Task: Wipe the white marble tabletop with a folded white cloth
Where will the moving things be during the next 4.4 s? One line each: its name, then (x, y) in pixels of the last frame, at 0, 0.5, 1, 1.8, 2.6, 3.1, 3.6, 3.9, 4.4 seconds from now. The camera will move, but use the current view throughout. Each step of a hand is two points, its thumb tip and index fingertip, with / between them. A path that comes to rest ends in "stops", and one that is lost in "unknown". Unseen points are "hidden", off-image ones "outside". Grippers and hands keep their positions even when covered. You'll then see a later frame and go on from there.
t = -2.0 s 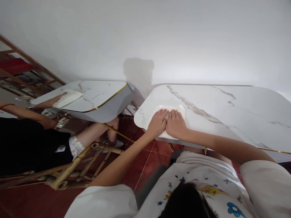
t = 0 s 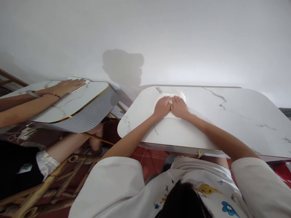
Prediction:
folded white cloth: (171, 105) (167, 124) (188, 127) (186, 90) (185, 98) (183, 124) (202, 129) (202, 115) (198, 94)
left hand: (168, 102)/(172, 98) (163, 121)/(167, 114) (187, 125)/(190, 117) (185, 87)/(187, 85) (185, 96)/(188, 94) (181, 123)/(183, 114) (203, 129)/(203, 119) (202, 114)/(202, 108) (197, 92)/(199, 90)
right hand: (172, 104)/(173, 97) (166, 124)/(168, 114) (192, 127)/(190, 116) (187, 88)/(186, 86) (187, 98)/(187, 92) (184, 124)/(183, 114) (207, 130)/(200, 119) (205, 114)/(202, 107) (200, 92)/(197, 88)

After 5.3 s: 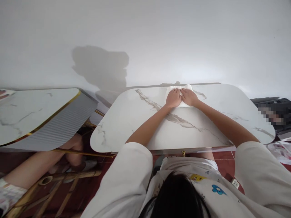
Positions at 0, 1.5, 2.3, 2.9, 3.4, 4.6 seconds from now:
folded white cloth: (180, 96) (196, 111) (188, 87) (189, 106) (190, 129) (198, 91)
left hand: (179, 95)/(181, 90) (197, 111)/(197, 106) (187, 85)/(188, 86) (190, 106)/(189, 100) (190, 129)/(189, 118) (200, 89)/(199, 88)
right hand: (181, 95)/(180, 90) (199, 109)/(195, 104) (190, 85)/(189, 86) (192, 106)/(190, 100) (195, 128)/(190, 119) (201, 88)/(197, 86)

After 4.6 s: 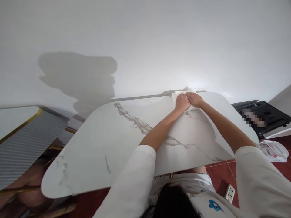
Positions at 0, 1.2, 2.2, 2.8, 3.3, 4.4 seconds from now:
folded white cloth: (185, 100) (189, 124) (206, 128) (193, 101) (192, 96) (214, 142)
left hand: (187, 98)/(186, 97) (192, 126)/(189, 116) (211, 129)/(205, 118) (197, 100)/(195, 96) (195, 95)/(193, 93) (222, 141)/(213, 129)
right hand: (188, 97)/(184, 95) (193, 123)/(188, 116) (211, 125)/(203, 118) (198, 98)/(193, 96) (196, 94)/(191, 92) (221, 138)/(211, 129)

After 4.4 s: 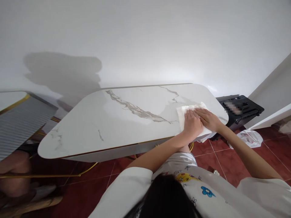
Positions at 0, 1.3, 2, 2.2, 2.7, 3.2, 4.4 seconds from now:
folded white cloth: (194, 121) (185, 88) (191, 100) (194, 108) (206, 118) (195, 100) (195, 88)
left hand: (199, 119)/(194, 111) (189, 86)/(186, 84) (195, 99)/(192, 94) (198, 108)/(194, 101) (211, 118)/(205, 108) (201, 98)/(197, 93) (200, 86)/(196, 83)
right hand: (199, 117)/(192, 111) (189, 85)/(185, 84) (195, 98)/(191, 94) (199, 106)/(194, 101) (211, 115)/(204, 109) (200, 96)/(195, 94) (200, 85)/(196, 84)

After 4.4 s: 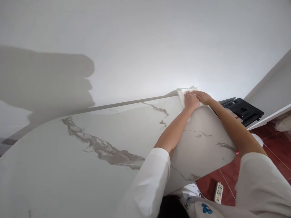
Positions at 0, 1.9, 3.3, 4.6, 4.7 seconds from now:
folded white cloth: (190, 98) (155, 170) (26, 156) outside outside
left hand: (196, 97)/(190, 92) (152, 172)/(154, 152) (7, 154)/(35, 139) outside outside

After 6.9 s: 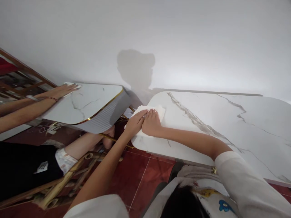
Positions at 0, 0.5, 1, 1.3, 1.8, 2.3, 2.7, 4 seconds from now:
folded white cloth: (146, 121) (148, 135) (155, 109) (159, 100) (163, 94) (161, 98) (147, 119) (169, 96)
left hand: (144, 117)/(148, 111) (146, 131)/(150, 123) (152, 106)/(156, 102) (158, 97)/(162, 95) (162, 90)/(166, 89) (158, 95)/(161, 93) (144, 116)/(149, 111) unknown
right hand: (144, 120)/(148, 111) (146, 137)/(149, 123) (153, 109)/(155, 101) (158, 99)/(160, 94) (163, 92)/(165, 88) (157, 98)/(162, 92) (143, 120)/(149, 110) (169, 94)/(169, 90)

